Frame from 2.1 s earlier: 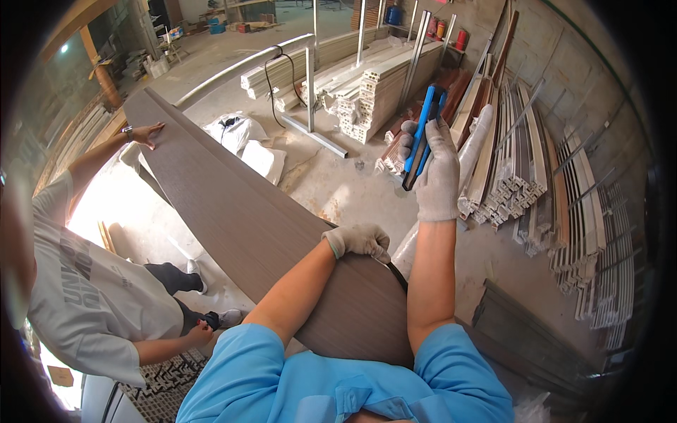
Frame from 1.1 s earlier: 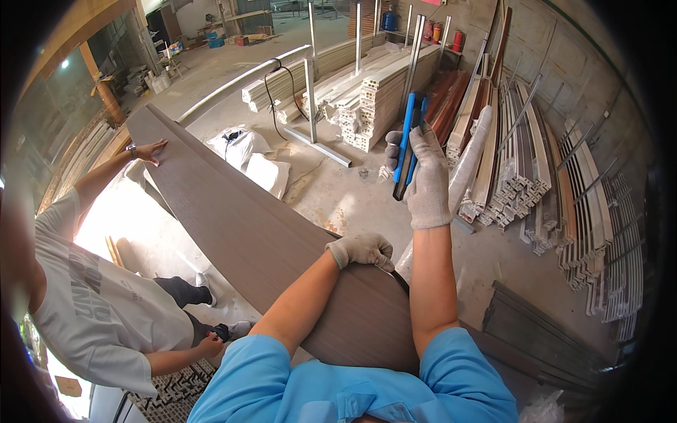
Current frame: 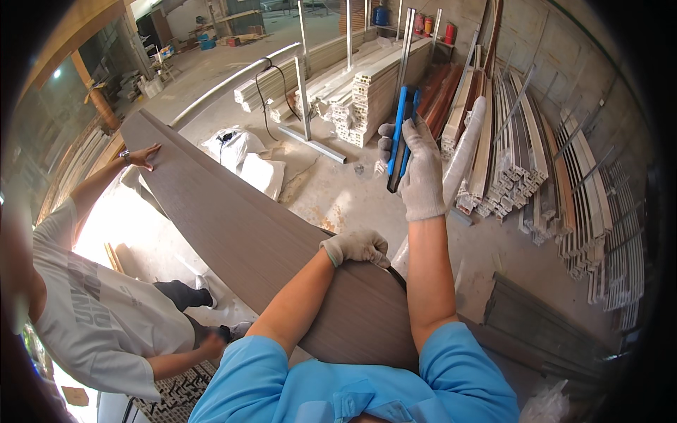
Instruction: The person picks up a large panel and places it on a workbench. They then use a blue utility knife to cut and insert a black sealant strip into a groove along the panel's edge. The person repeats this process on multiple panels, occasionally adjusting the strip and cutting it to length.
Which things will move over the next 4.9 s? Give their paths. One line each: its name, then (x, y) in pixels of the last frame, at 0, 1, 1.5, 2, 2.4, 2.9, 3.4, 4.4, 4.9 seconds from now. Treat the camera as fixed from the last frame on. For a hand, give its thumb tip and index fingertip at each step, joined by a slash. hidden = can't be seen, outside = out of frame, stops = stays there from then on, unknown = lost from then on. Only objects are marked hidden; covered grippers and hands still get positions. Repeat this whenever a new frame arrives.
blue utility knife: (402, 137) (405, 136) (319, 182) (291, 224) (288, 230) hidden hidden (440, 261) (469, 320)
black sealant strip: (392, 272) (393, 272) hidden hidden hidden (381, 281) (387, 283) (381, 272) (374, 278)
left hand: (386, 266)/(377, 262) (386, 266)/(377, 261) (386, 255)/(379, 249) (384, 265)/(377, 261) (380, 266)/(375, 263) (368, 262)/(361, 259) (374, 263)/(365, 259) (353, 242)/(353, 238) (330, 235)/(324, 232)
right hand: (409, 120)/(400, 109) (411, 121)/(402, 112) (317, 193)/(313, 176) (299, 231)/(290, 209) (284, 246)/(277, 218) outside (441, 392)/outside (436, 274)/(434, 259) (471, 331)/(473, 313)

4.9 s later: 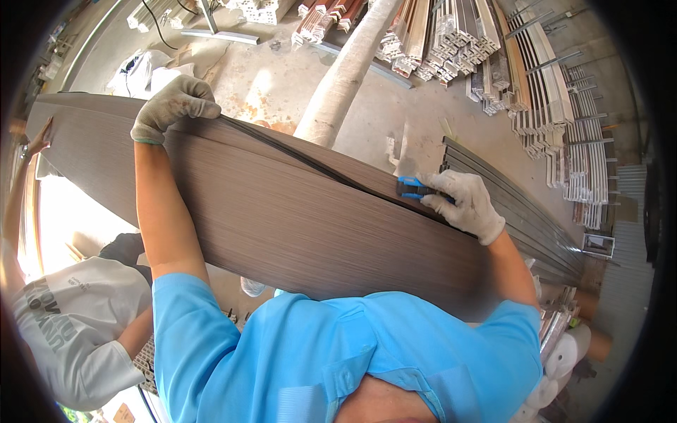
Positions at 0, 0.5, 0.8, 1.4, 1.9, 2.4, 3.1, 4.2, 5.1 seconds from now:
blue utility knife: (421, 190) (383, 179) (277, 138) (300, 142) (295, 145) (186, 106) (183, 107) (110, 95) (133, 95)
black sealant strip: (286, 150) (284, 146) (250, 142) (260, 137) (191, 116) (165, 109) (161, 107) (104, 101) (93, 96)
left hand: (216, 113)/(210, 113) (227, 114)/(220, 112) (228, 113)/(220, 113) (230, 114)/(231, 108) (138, 99)/(136, 103) (146, 96)/(145, 98) (147, 98)/(147, 99) (95, 93)/(98, 94) (78, 96)/(81, 92)
right hand: (426, 204)/(424, 181) (392, 190)/(388, 169) (299, 151)/(290, 129) (315, 155)/(307, 134) (303, 152)/(292, 132) (191, 113)/(191, 101) (189, 113)/(189, 98) (111, 100)/(113, 89) (130, 99)/(136, 87)

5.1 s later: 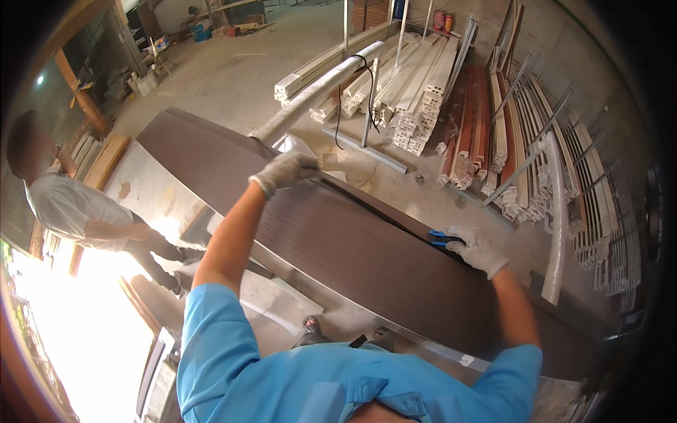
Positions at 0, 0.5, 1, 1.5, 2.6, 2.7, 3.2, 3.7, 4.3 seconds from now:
blue utility knife: (445, 240) (449, 244) (352, 191) (349, 189) (273, 152) (271, 151) (290, 156) (274, 109) (254, 110)
black sealant strip: (349, 196) (341, 190) (323, 186) (296, 170) (255, 150) (254, 148) (263, 148) (259, 148) (243, 141)
left hand: (319, 178)/(317, 172) (302, 167)/(299, 167) (301, 169)/(295, 171) (271, 150)/(271, 152) (235, 131)/(235, 132) (235, 131)/(235, 131) (245, 133)/(243, 133) (245, 135)/(244, 135) (228, 136)/(231, 133)
right hand: (448, 245)/(447, 232) (447, 249)/(450, 236) (355, 199)/(356, 187) (352, 194)/(350, 184) (275, 159)/(278, 150) (272, 155)/(274, 148) (287, 162)/(292, 154) (265, 112)/(281, 111) (253, 117)/(263, 109)

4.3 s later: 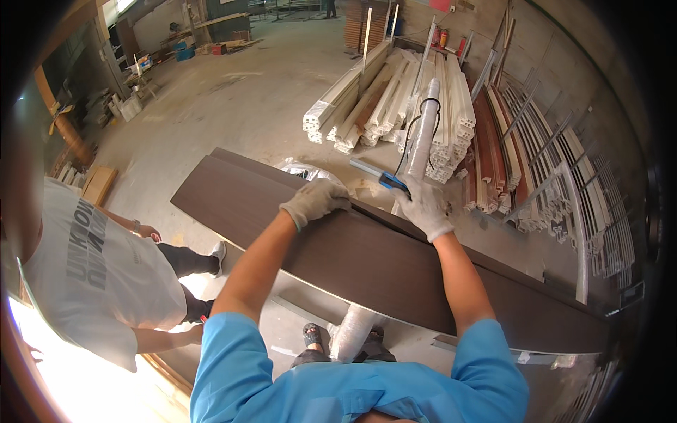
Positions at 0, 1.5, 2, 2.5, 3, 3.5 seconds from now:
blue utility knife: (389, 180) (458, 240) (368, 270) (451, 244) (377, 214) (276, 169)
black sealant strip: (370, 216) (346, 236) (334, 241) (354, 254) (322, 233) (307, 196)
left hand: (347, 209)/(346, 203) (193, 157)/(195, 158) (186, 158)/(188, 157) (184, 159)/(186, 158) (190, 159)/(193, 158) (208, 158)/(208, 155)
right hand: (393, 190)/(400, 179) (455, 249)/(462, 231) (381, 271)/(376, 259) (447, 249)/(452, 237) (378, 219)/(378, 207) (273, 175)/(277, 164)

